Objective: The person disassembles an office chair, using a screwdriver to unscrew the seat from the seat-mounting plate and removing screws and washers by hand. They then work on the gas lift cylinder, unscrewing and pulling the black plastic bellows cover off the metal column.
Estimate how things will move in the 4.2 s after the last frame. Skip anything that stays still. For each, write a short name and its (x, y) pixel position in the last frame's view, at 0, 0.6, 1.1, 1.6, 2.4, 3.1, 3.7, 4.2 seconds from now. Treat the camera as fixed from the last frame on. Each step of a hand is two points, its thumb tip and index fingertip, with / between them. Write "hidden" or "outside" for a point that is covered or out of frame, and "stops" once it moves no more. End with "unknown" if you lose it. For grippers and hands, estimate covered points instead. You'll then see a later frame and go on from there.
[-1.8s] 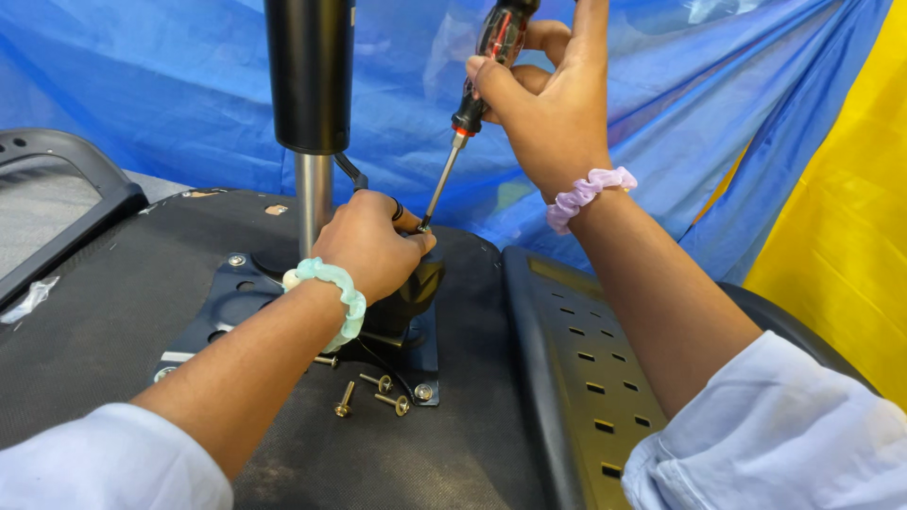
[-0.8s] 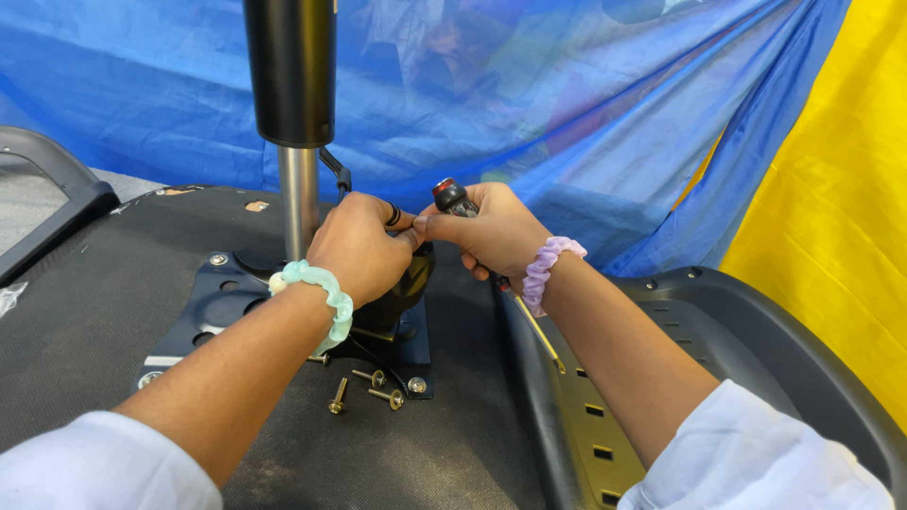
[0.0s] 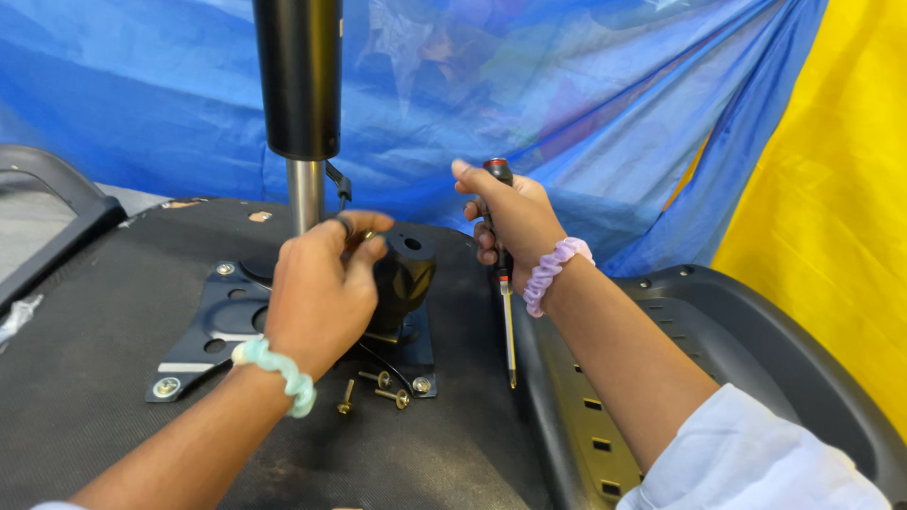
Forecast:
black and red screwdriver: (503, 266) (471, 304) (446, 232) (430, 236) (423, 227) (426, 229) (431, 240) (436, 241)
black plastic knob cover: (405, 272) (401, 253) (419, 271) (417, 274) (412, 256) (408, 255) (402, 261) (398, 258)
left hand: (368, 245)/(380, 229) (351, 338)/(353, 311) (378, 355)/(368, 314) (361, 338)/(360, 330) (452, 284)/(402, 229) (447, 278)/(403, 244) (436, 276)/(380, 218) (433, 277)/(406, 239)
right hand: (458, 168)/(465, 192) (384, 238)/(431, 226) (400, 269)/(439, 238) (396, 271)/(452, 254) (398, 265)/(414, 242) (396, 267)/(416, 249) (393, 273)/(396, 230) (388, 269)/(405, 253)

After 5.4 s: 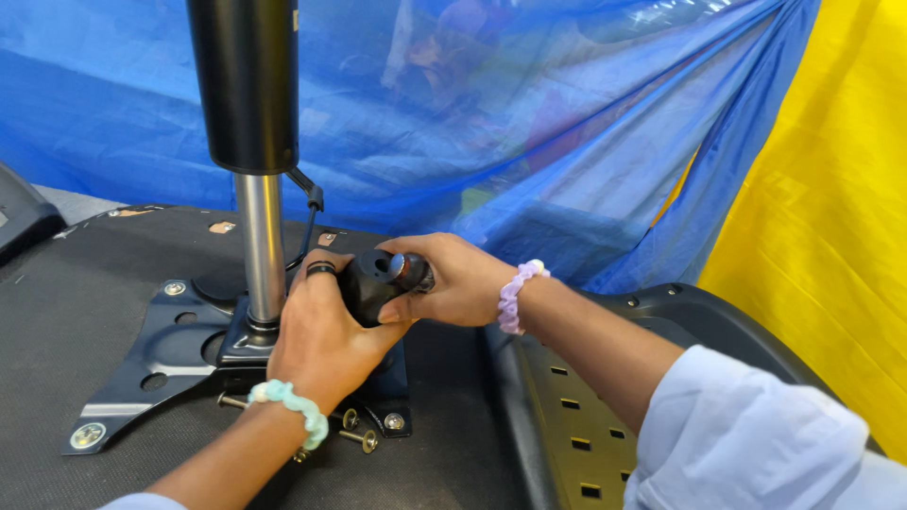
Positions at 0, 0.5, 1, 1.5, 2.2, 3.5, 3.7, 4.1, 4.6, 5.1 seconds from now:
black and red screwdriver: (415, 275) (402, 255) (404, 256) (417, 263) (430, 257) (429, 272) (457, 311) (473, 293) (455, 313) (421, 260)
black plastic knob cover: (368, 286) (366, 280) (369, 276) (373, 279) (386, 283) (388, 275) (381, 272) (388, 271) (372, 275) (380, 273)
left hand: (406, 309)/(348, 267) (402, 315)/(395, 265) (421, 310)/(367, 257) (419, 314)/(377, 227) (427, 299)/(380, 249) (426, 305)/(397, 246) (419, 310)/(411, 249) (417, 281)/(379, 251) (420, 310)/(388, 223) (413, 276)/(375, 253)
right hand: (381, 324)/(375, 254) (355, 278)/(409, 304) (373, 305)/(380, 280) (367, 291)/(417, 300) (409, 308)/(377, 264) (386, 298)/(427, 310) (367, 279)/(421, 311) (379, 277)/(385, 272) (358, 276)/(393, 297) (375, 296)/(372, 268)

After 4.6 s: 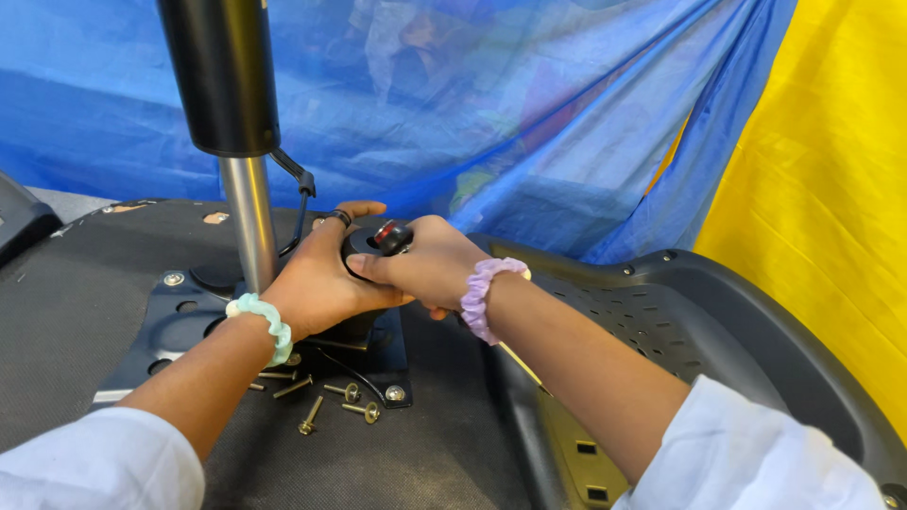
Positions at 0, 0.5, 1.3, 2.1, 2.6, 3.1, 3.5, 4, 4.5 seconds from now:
black and red screwdriver: (446, 293) (410, 243) (401, 231) (402, 246) (479, 293) (412, 225) (482, 271) (455, 330) (442, 327)
black plastic knob cover: (363, 259) (371, 257) (369, 254) (367, 252) (379, 259) (374, 246) (384, 252) (372, 264) (385, 251)
left hand: (412, 293)/(378, 208) (404, 260)/(366, 238) (408, 267)/(377, 228) (405, 282)/(384, 238) (409, 266)/(365, 234) (413, 277)/(395, 232) (425, 256)/(366, 228) (408, 264)/(405, 235) (413, 238)/(378, 216)
right hand: (348, 260)/(385, 281) (365, 279)/(363, 253) (358, 258)/(403, 275) (350, 266)/(417, 291) (383, 274)/(394, 279) (355, 256)/(408, 271) (389, 258)/(399, 260) (362, 226)/(385, 269) (401, 214)/(410, 248)

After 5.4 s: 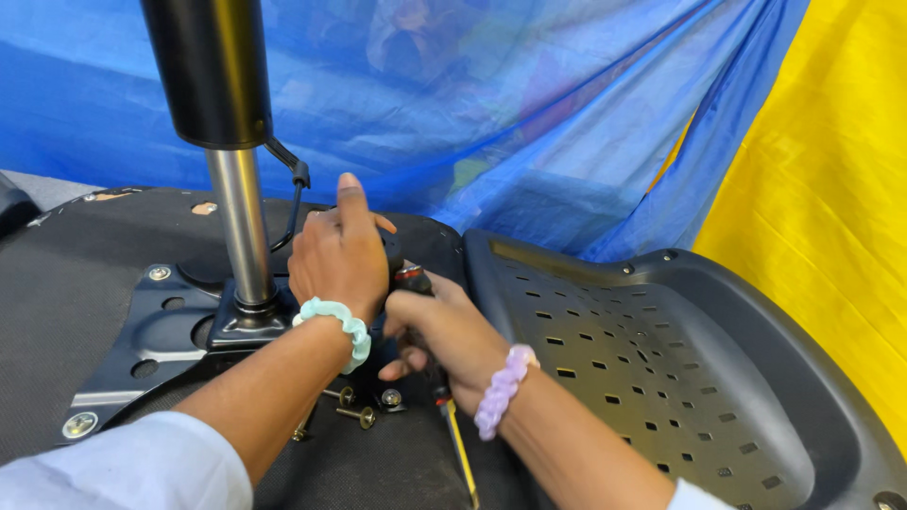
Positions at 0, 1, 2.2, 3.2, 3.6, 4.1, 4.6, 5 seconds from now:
black and red screwdriver: (437, 382) (466, 349) (444, 395) (449, 412) (469, 388) (478, 391) (478, 396) (470, 402)
black plastic knob cover: (385, 262) (383, 279) (370, 272) (366, 279) (377, 278) (360, 283) (368, 285) (368, 281)
left hand: (346, 177)/(389, 237) (364, 213)/(364, 224) (332, 174)/(364, 222) (386, 155)/(399, 249) (339, 161)/(394, 238) (394, 209)/(390, 238) (380, 152)/(397, 249) (352, 151)/(388, 243)
right hand: (384, 317)/(379, 306) (410, 266)/(411, 267) (356, 304)/(371, 268) (368, 370)/(398, 279) (376, 297)/(377, 283) (389, 310)/(375, 282) (389, 332)/(388, 303) (400, 357)/(374, 326)

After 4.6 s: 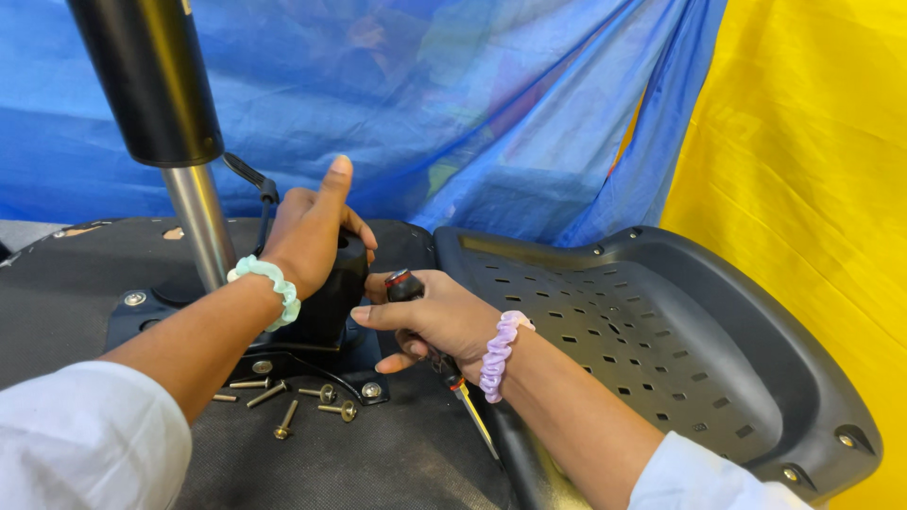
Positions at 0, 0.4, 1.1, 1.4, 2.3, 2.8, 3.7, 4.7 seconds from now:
black and red screwdriver: (445, 368) (434, 373) (429, 329) (412, 319) (422, 317) (414, 318) (381, 286) (374, 288)
black plastic knob cover: (340, 276) (339, 272) (338, 268) (338, 257) (342, 250) (348, 251) (335, 254) (328, 259)
left hand: (341, 155)/(366, 243) (315, 155)/(357, 238) (379, 254)/(359, 242) (381, 253)/(363, 238) (382, 250)/(350, 234) (375, 253)/(356, 230) (364, 273)/(326, 247) (341, 272)/(326, 227)
right hand: (358, 314)/(361, 292) (370, 337)/(347, 313) (380, 248)/(366, 235) (357, 239)/(367, 268) (360, 241)/(364, 238) (343, 252)/(365, 223) (330, 266)/(334, 238) (330, 271)/(328, 230)

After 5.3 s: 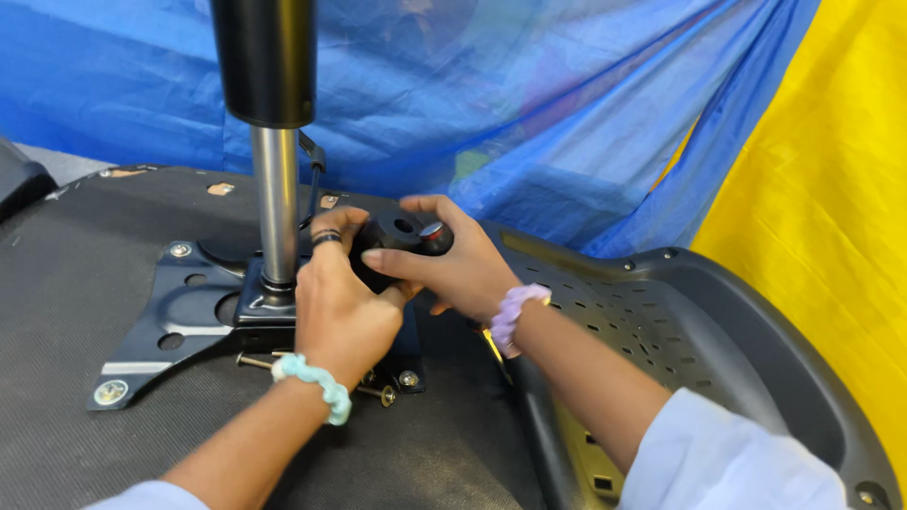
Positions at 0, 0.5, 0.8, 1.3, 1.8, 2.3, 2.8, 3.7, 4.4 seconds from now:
black and red screwdriver: (469, 300) (438, 265) (429, 294) (307, 374) stops
black plastic knob cover: (387, 251) (392, 262) (375, 264) (388, 267) (387, 265) (395, 249) (393, 252) (396, 253) (405, 256)
left hand: (415, 277)/(356, 221) (404, 295)/(364, 238) (455, 333)/(431, 294) (294, 396)/(283, 372) (344, 356)/(316, 287) (415, 274)/(365, 229) (420, 301)/(358, 217) (420, 294)/(343, 201) (432, 292)/(358, 215)
right hand: (371, 261)/(400, 211) (386, 256)/(421, 217) (485, 167)/(482, 191) (398, 301)/(368, 217) (359, 245)/(436, 244) (418, 281)/(364, 208) (365, 249)/(410, 211) (368, 260)/(394, 210) (393, 260)/(385, 233)

